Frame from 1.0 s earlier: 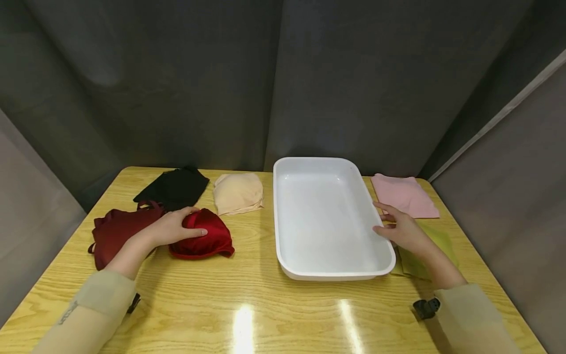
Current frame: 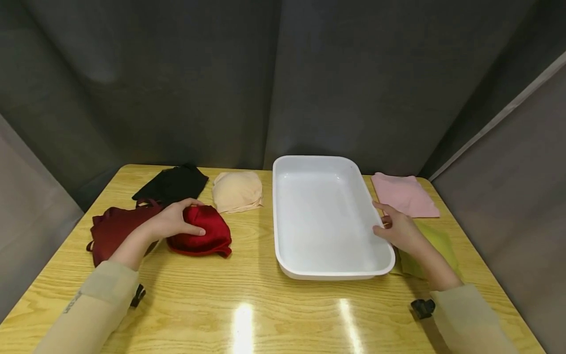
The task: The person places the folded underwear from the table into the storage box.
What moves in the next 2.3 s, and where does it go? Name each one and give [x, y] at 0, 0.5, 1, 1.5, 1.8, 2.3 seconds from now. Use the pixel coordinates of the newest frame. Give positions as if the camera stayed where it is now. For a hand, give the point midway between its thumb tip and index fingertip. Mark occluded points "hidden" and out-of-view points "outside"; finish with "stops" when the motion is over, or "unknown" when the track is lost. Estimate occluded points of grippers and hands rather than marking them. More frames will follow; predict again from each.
shiny red folded bra: [201, 232] [202, 230] [203, 230] [206, 232] [207, 228] [209, 219]
left hand: [215, 217] [213, 212] [211, 212] [212, 213] [211, 210] [211, 202]

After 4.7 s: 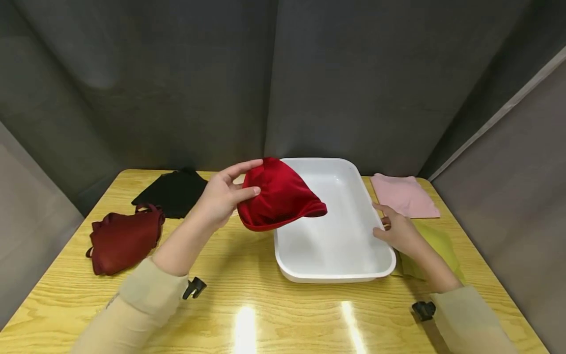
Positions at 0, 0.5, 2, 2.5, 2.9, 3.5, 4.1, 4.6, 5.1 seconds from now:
shiny red folded bra: [277, 195] [299, 204] [325, 241] [325, 243] [327, 246] stops
left hand: [270, 175] [293, 184] [329, 223] [327, 223] [326, 228] [325, 229] [325, 227] [326, 218] [321, 207]
right hand: [380, 215] [380, 215] [380, 214] [376, 203] stops

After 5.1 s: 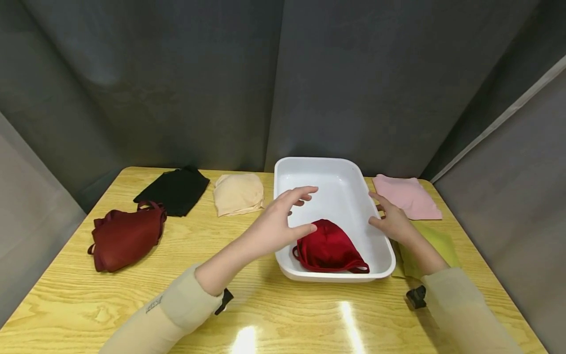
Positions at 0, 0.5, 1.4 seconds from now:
left hand: [323, 207] [308, 199] [255, 193]

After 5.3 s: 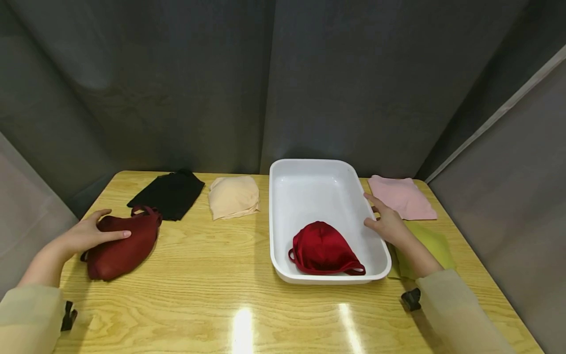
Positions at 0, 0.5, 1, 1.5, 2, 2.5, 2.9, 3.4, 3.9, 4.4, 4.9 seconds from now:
dark maroon folded bra: [122, 244] [124, 245] [124, 246] [126, 247] [124, 248] [121, 248] [120, 247] [123, 242] [128, 235] [137, 225] [145, 215]
left hand: [132, 220] [134, 220] [137, 223] [141, 225] [140, 225] [133, 222] [129, 222] [132, 216] [138, 209] [143, 200] [150, 189]

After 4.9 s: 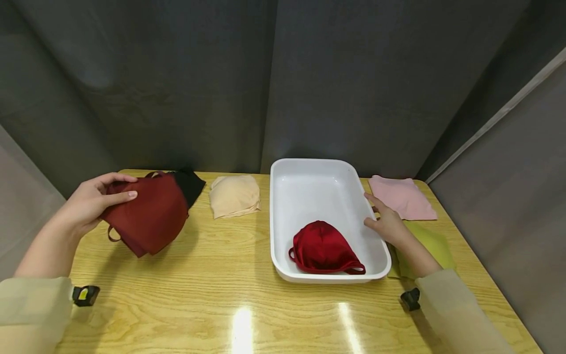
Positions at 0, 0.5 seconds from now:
dark maroon folded bra: [148, 212] [162, 199]
left hand: [151, 188] [162, 173]

